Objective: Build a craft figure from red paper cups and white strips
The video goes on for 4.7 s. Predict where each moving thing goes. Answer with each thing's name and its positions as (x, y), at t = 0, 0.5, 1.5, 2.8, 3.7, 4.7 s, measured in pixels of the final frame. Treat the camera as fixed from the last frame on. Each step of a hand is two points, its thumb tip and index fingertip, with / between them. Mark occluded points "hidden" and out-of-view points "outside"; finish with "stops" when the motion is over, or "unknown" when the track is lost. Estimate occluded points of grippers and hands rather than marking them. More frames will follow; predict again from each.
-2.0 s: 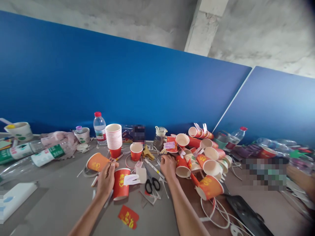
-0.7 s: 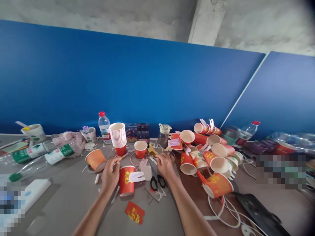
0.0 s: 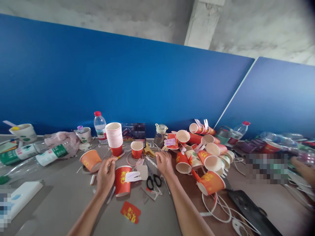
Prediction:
white marker with purple tip: hidden hidden (159, 159) (156, 163) (159, 161) (159, 167)
left hand: (114, 158)/(115, 161) (114, 159)/(116, 160) (116, 157)/(117, 160) (106, 155)/(111, 160) (111, 156)/(113, 162) (111, 156)/(114, 162)
right hand: (156, 155)/(153, 156) (163, 149)/(157, 150) (165, 167)/(160, 166) (161, 170)/(157, 166) (165, 169)/(162, 163) (166, 170)/(158, 165)

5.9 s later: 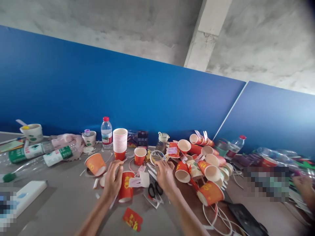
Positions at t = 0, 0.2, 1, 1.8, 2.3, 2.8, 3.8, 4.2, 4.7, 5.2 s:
white marker with purple tip: hidden hidden (154, 168) (156, 165) (156, 165) (147, 164) (117, 164) (108, 164) (114, 161) (115, 162)
left hand: (122, 163)/(123, 165) (120, 163)/(122, 166) (118, 163)/(120, 167) (119, 162)/(121, 169) (120, 161)/(122, 167) (122, 164)/(123, 169) (113, 160)/(114, 161) (109, 157)/(108, 154) (118, 160)/(118, 157) (118, 160)/(119, 156)
right hand: (160, 173)/(152, 167) (165, 173)/(157, 169) (157, 173)/(155, 173) (154, 165)/(156, 169) (153, 157)/(152, 157) (143, 172)/(139, 170) (160, 168)/(157, 159) (168, 173)/(163, 165) (167, 173)/(162, 169) (166, 170)/(161, 170)

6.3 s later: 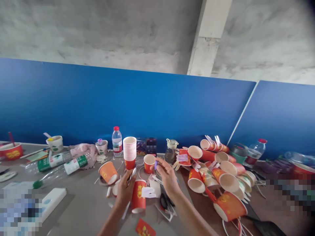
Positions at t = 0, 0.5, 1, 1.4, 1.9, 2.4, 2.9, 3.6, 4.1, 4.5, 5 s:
white marker with purple tip: (132, 174) (138, 178) (140, 178) (139, 178) (139, 178) (141, 177) (141, 179) (142, 180) (157, 161) (163, 170) (159, 173)
purple marker cap: (156, 165) (151, 169) (149, 170) (154, 166) (148, 172) (148, 173) (146, 177) (148, 178) (164, 162) (169, 165) (168, 173)
left hand: (136, 171)/(136, 171) (140, 175)/(140, 176) (140, 177)/(141, 177) (139, 177)/(141, 177) (137, 178)/(141, 175) (136, 178)/(142, 175) (135, 180)/(143, 176) (137, 181)/(144, 178) (132, 175)/(133, 168) (131, 175)/(135, 170) (138, 176)/(139, 180)
right hand: (154, 163)/(154, 161) (150, 168)/(152, 169) (148, 169)/(151, 171) (153, 166)/(153, 165) (147, 172)/(149, 169) (145, 172)/(148, 172) (142, 175)/(145, 177) (142, 180)/(143, 180) (162, 156)/(162, 161) (166, 156)/(166, 163) (165, 169)/(164, 164)

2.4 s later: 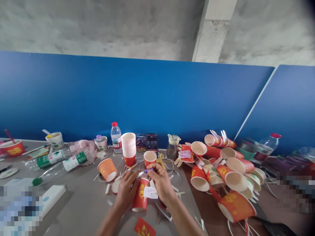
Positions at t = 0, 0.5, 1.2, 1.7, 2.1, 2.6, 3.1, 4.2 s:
white marker with purple tip: (140, 174) (141, 176) (142, 178) (156, 158) (163, 168) (159, 171) stops
purple marker cap: (147, 171) (145, 175) (147, 176) (164, 159) (169, 162) (169, 170) stops
left hand: (135, 175)/(141, 172) (135, 177)/(143, 173) (136, 178)/(144, 175) (131, 173)/(132, 165) (130, 172)/(134, 167) (137, 173)/(139, 177) (139, 171)/(137, 176) (141, 174)/(136, 174)
right hand: (144, 170)/(148, 170) (141, 174)/(144, 175) (141, 178)/(143, 178) (162, 153)/(163, 158) (167, 154)/(167, 160) (166, 165)/(165, 160) (164, 169)/(160, 170) (169, 180)/(164, 179)

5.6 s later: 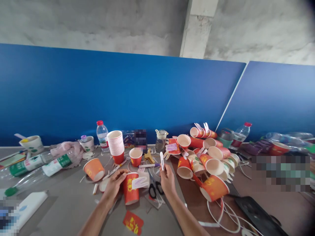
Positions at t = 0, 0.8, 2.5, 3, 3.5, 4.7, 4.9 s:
red paper cup with white ears: (131, 189) (121, 195) (126, 197) stops
white marker with yellow band: (162, 161) (154, 165) hidden (150, 171) stops
white and red paper cup piece: (145, 180) (145, 180) (143, 172) (155, 174) (167, 175) stops
left hand: (131, 172)/(126, 173) (125, 170)/(123, 172) (127, 171)/(128, 175) (128, 171)/(127, 177) (123, 168)/(123, 173) (123, 167)/(125, 173) (126, 168)/(125, 173)
right hand: (160, 167)/(160, 171) (157, 174)/(153, 167) (150, 175)/(147, 180) (159, 172)/(154, 170) (151, 184)/(146, 187) (151, 181)/(143, 184) (149, 182)/(143, 184)

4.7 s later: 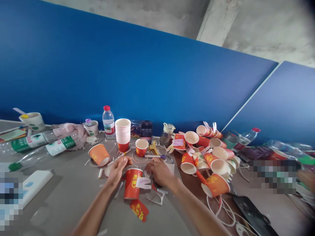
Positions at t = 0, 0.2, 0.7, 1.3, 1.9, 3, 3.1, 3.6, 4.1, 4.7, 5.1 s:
red paper cup with white ears: (133, 184) (133, 184) (133, 184) (134, 186) (140, 183) (135, 173) (134, 172) (131, 175) (128, 183) (136, 192) (136, 192)
white and red paper cup piece: (170, 168) (170, 168) (161, 158) (159, 170) (163, 170) (165, 171) (161, 174) (155, 174) (166, 166) stops
white and pink paper ears cutout: hidden hidden (158, 162) (159, 174) (163, 174) (164, 175) (160, 180) (154, 177) (145, 172) stops
left hand: (130, 156)/(129, 161) (132, 157)/(130, 162) (136, 161)/(133, 163) (139, 165)/(136, 166) (138, 167)/(137, 169) (130, 165)/(127, 165) (128, 164)/(125, 163) (128, 161)/(124, 163) (132, 159)/(125, 167) (130, 157)/(128, 163) (121, 154)/(121, 159)
right hand: (152, 171)/(145, 173) (150, 172)/(145, 172) (157, 150)/(159, 161) (157, 165)/(160, 172) (164, 163)/(160, 167) (166, 160)/(164, 168) (160, 163)/(159, 170) (157, 167)/(154, 165) (171, 163)/(166, 159) (168, 165)/(163, 162) (167, 166)/(162, 164)

